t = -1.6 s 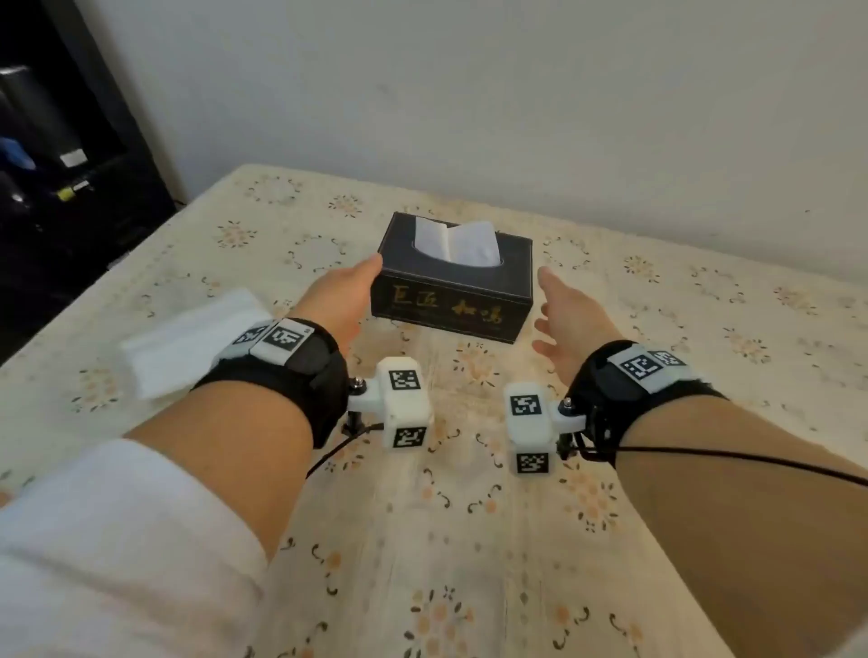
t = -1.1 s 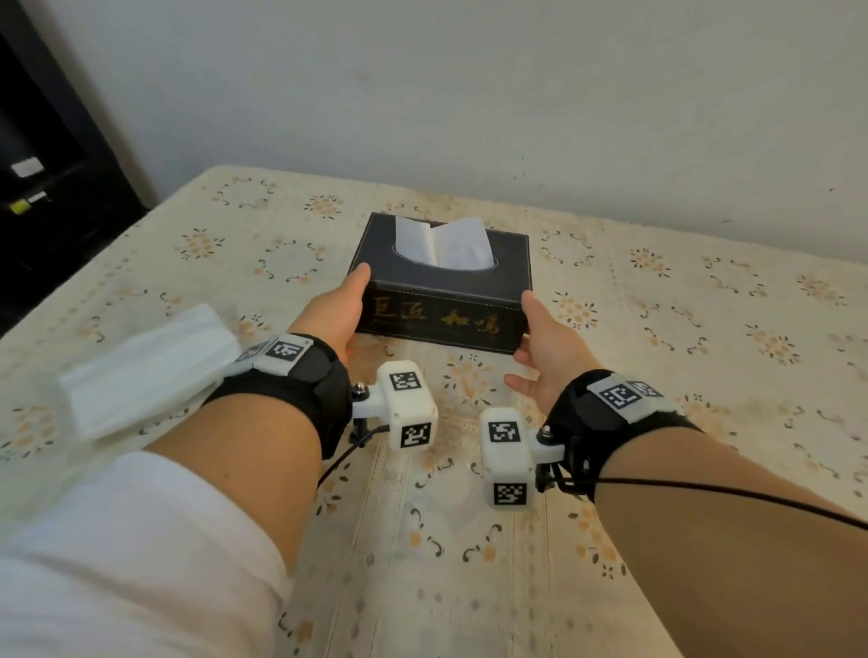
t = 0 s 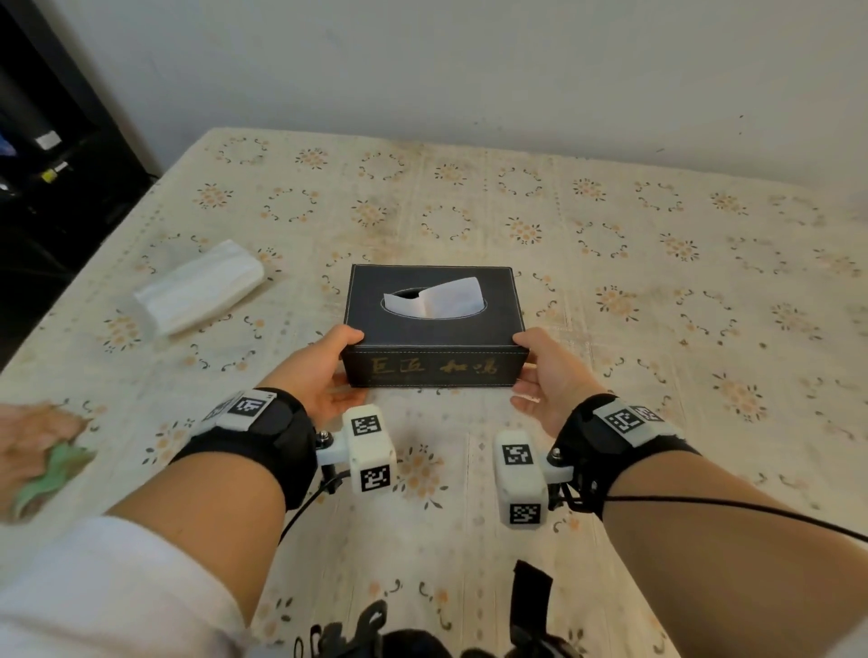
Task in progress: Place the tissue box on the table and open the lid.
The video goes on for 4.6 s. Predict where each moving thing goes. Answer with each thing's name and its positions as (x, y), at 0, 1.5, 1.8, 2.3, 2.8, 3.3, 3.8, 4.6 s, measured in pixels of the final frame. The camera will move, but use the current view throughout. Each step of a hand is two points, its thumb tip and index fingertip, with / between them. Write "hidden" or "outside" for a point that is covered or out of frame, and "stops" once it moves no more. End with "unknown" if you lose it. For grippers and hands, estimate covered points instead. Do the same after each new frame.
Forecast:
black tissue box with gold lettering: (434, 327) (431, 329) (431, 329) (446, 328) (441, 334) (438, 332) (430, 333) (429, 290)
thin stack of white tissues: (437, 300) (436, 309) (440, 304) (480, 326) stops
left hand: (365, 337)/(362, 355) (403, 312)/(422, 315) (438, 341)/(426, 339) (453, 358)/(458, 313) (439, 359)/(452, 314) (438, 354)/(449, 316) (445, 368)/(450, 323) (418, 239)/(423, 229)
right hand: (510, 340)/(507, 357) (457, 306)/(448, 299) (434, 333)/(457, 342) (530, 317)/(527, 302) (519, 388)/(506, 372) (506, 384)/(505, 379) (507, 376)/(507, 374) (501, 374)/(486, 362)

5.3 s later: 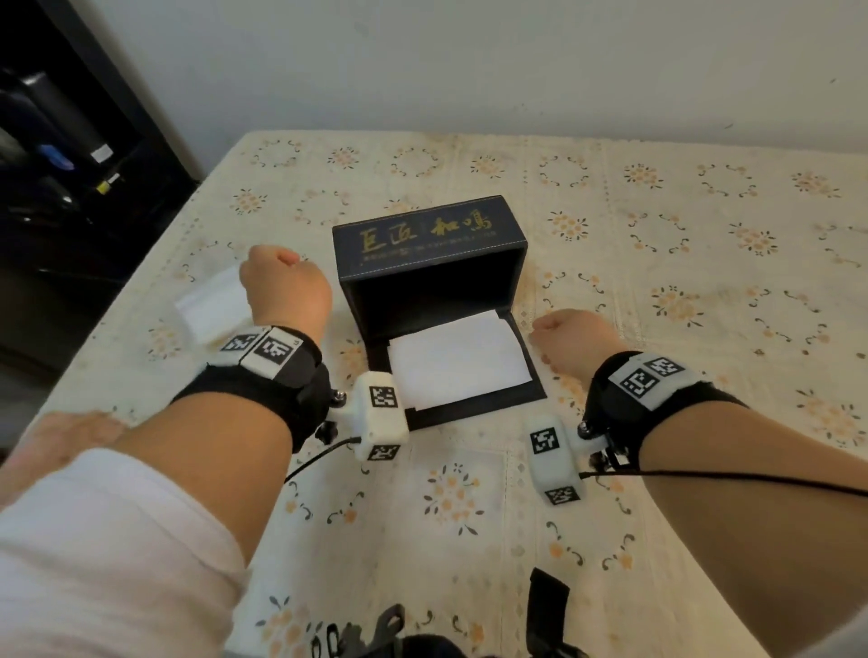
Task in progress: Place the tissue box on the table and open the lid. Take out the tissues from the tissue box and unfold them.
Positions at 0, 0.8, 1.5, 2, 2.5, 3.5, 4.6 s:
thin stack of white tissues: (458, 360) (454, 356) (453, 361) (460, 355) (460, 357) (246, 365) (278, 447)
left hand: (284, 270)/(289, 257) (401, 360)/(396, 351) (434, 341)/(401, 346) (437, 312)/(436, 337) (438, 356)/(443, 346) (212, 407)/(221, 383) (221, 453)/(218, 437)
right hand: (540, 334)/(537, 339) (505, 335)/(507, 344) (489, 355)/(481, 342) (488, 358)/(482, 342) (488, 360)/(482, 341) (333, 325)/(316, 364) (290, 410)/(286, 391)

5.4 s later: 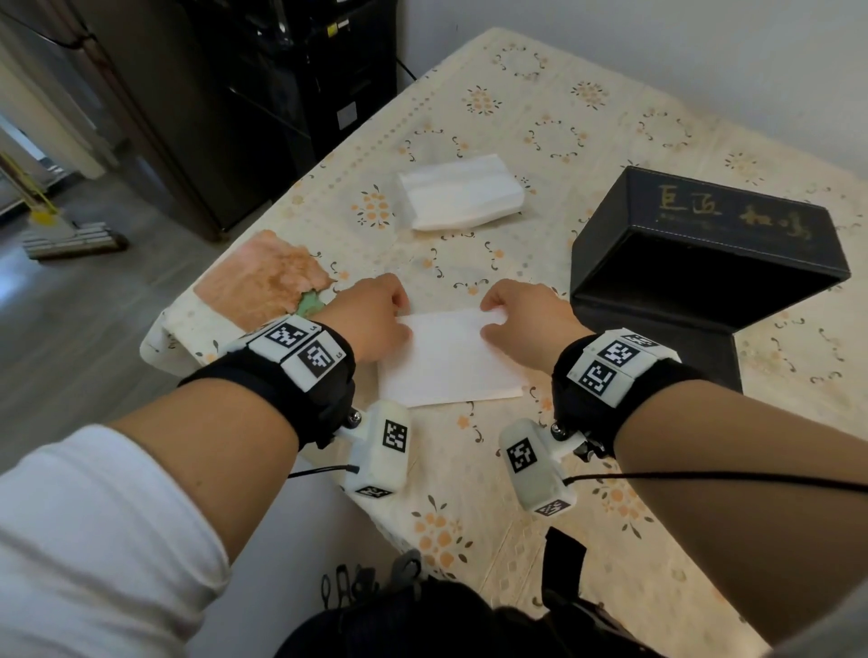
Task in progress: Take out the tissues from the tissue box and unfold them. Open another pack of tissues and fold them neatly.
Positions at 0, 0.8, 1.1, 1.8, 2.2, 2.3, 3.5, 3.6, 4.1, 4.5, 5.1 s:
thin stack of white tissues: (448, 357) (466, 367) (473, 365) (481, 368) (494, 316) (495, 319) (510, 370) stops
thick stack of white tissues: (461, 193) (461, 193) (461, 193) (461, 193) (461, 193) (461, 193) (468, 189) (471, 187) (487, 150) (526, 161) (584, 245)
clear plastic tissue wrapper: (461, 193) (461, 193) (461, 193) (461, 193) (461, 193) (461, 193) (468, 189) (471, 187) (484, 149) (526, 161) (581, 239)
left hand: (402, 324)/(405, 308) (435, 343)/(425, 332) (461, 354)/(442, 325) (469, 369)/(456, 336) (496, 324)/(500, 316) (497, 327)/(501, 318) (459, 241)/(457, 179) (453, 230)/(453, 184) (470, 178)/(476, 155) (504, 155)/(508, 161) (602, 198)/(600, 184)
right hand: (487, 324)/(481, 306) (554, 331)/(548, 328) (562, 383)/(560, 384) (544, 356)/(546, 349) (556, 296)/(541, 306) (540, 313)/(529, 299) (511, 228)/(522, 208) (511, 227)/(521, 208) (544, 158)/(574, 141) (584, 147)/(609, 93) (681, 188)/(657, 177)

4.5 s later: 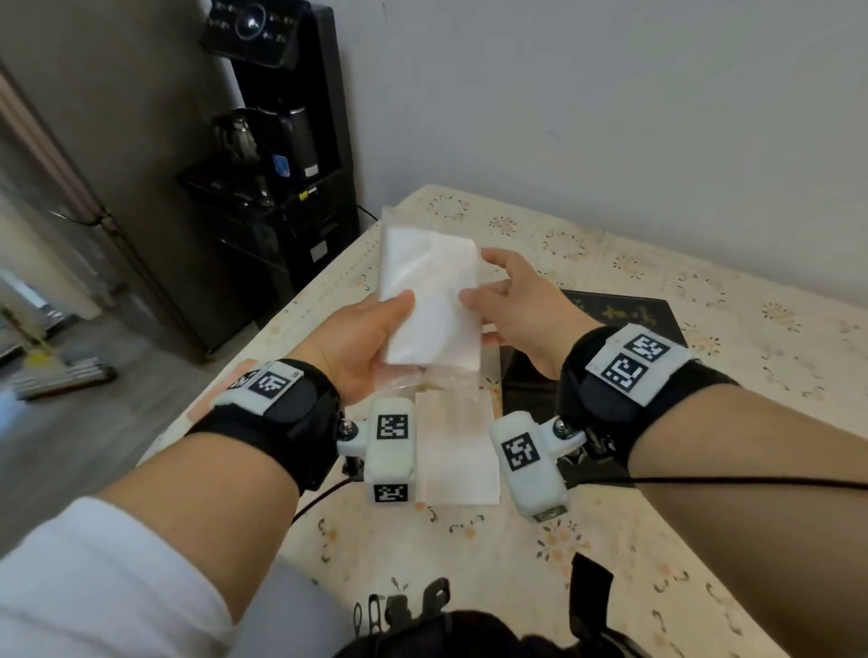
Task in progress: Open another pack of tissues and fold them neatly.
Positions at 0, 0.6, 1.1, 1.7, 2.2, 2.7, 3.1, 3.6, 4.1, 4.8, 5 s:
thick stack of white tissues: (431, 298) (482, 356) (494, 366) (493, 377) (490, 389) (463, 359) (457, 347) (482, 270) (465, 270) (498, 285) (511, 284)
clear plastic tissue wrapper: (431, 298) (479, 352) (494, 366) (493, 374) (490, 385) (453, 348) (450, 340) (469, 280) (448, 278) (371, 289) (384, 271)
left hand: (411, 299)/(420, 299) (473, 324)/(478, 312) (496, 354)/(500, 321) (486, 374)/(507, 333) (491, 356)/(498, 334) (434, 290)/(440, 308) (452, 282)/(469, 303) (462, 325)/(459, 326) (470, 334)/(471, 336) (365, 329)/(376, 319) (390, 308)/(394, 308)
right hand: (461, 291)/(477, 253) (524, 312)/(504, 308) (518, 332)/(500, 269) (510, 348)/(497, 310) (502, 371)/(485, 337) (492, 355)/(482, 338) (483, 342)/(487, 323) (504, 275)/(511, 280) (487, 275)/(495, 282) (526, 282)/(524, 276) (538, 280)/(536, 272)

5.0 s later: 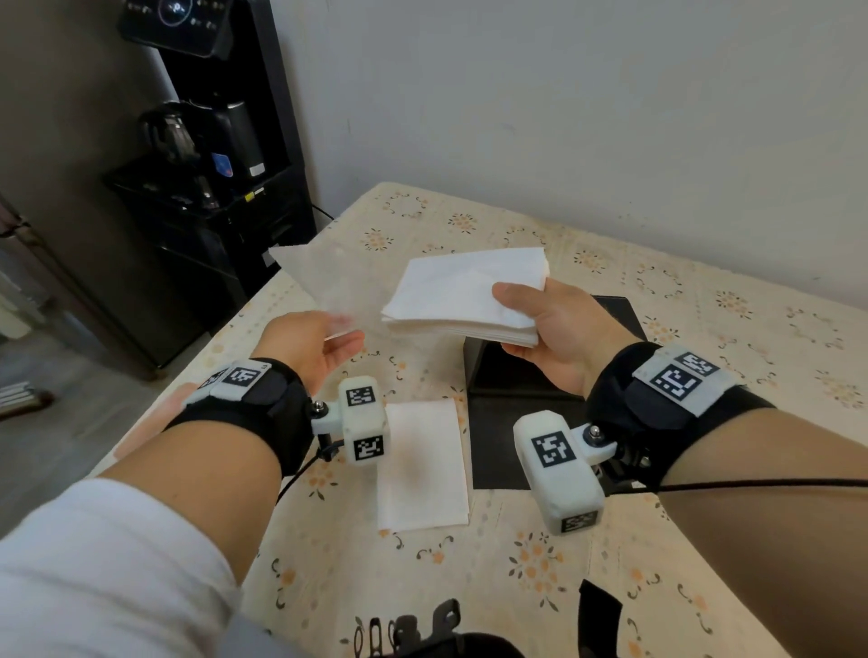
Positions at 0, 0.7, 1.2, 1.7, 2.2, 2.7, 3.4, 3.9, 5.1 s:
thin stack of white tissues: (422, 463) (422, 463) (422, 463) (422, 463) (410, 470) (419, 468) (415, 470) (410, 470) (471, 465)
thick stack of white tissues: (467, 293) (429, 305) (415, 336) (384, 413) (270, 438) (279, 450) (311, 446) (304, 451) (397, 434)
clear plastic tissue wrapper: (330, 282) hidden hidden hidden (324, 333) stops
left hand: (339, 322)/(346, 321) (345, 288)/(416, 338) (310, 263)/(400, 290) (391, 408)/(399, 379) (272, 430)/(262, 412) (282, 439)/(275, 421) (312, 437)/(308, 425) (306, 441)/(303, 431) (399, 424)/(392, 412)
right hand: (495, 287)/(494, 278) (462, 304)/(448, 286) (460, 332)/(455, 306) (416, 371)/(411, 334) (382, 445)/(418, 454) (392, 452)/(416, 455) (382, 466)/(407, 456) (404, 442)/(423, 455) (533, 429)/(536, 420)

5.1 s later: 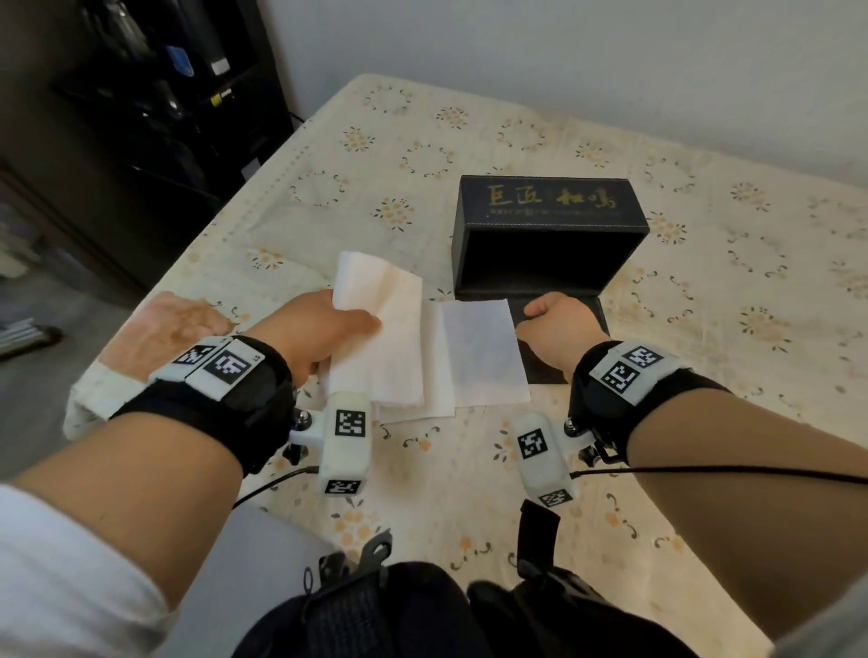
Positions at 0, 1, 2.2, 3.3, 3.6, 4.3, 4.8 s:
thin stack of white tissues: (454, 355) (435, 380) (435, 380) (435, 380) (435, 380) (444, 354) (434, 350)
thick stack of white tissues: (377, 328) (401, 321) (393, 323) (333, 355) stops
left hand: (378, 318)/(372, 308) (385, 316)/(409, 304) (392, 314)/(399, 291) (328, 341)/(327, 330) (335, 330)/(333, 318) (339, 334)/(335, 321) (338, 335)/(335, 325)
right hand: (521, 324)/(526, 316) (406, 318)/(413, 316) (413, 308)/(421, 301) (429, 355)/(434, 354) (433, 350)/(437, 345) (507, 346)/(538, 325) (498, 337)/(507, 348)

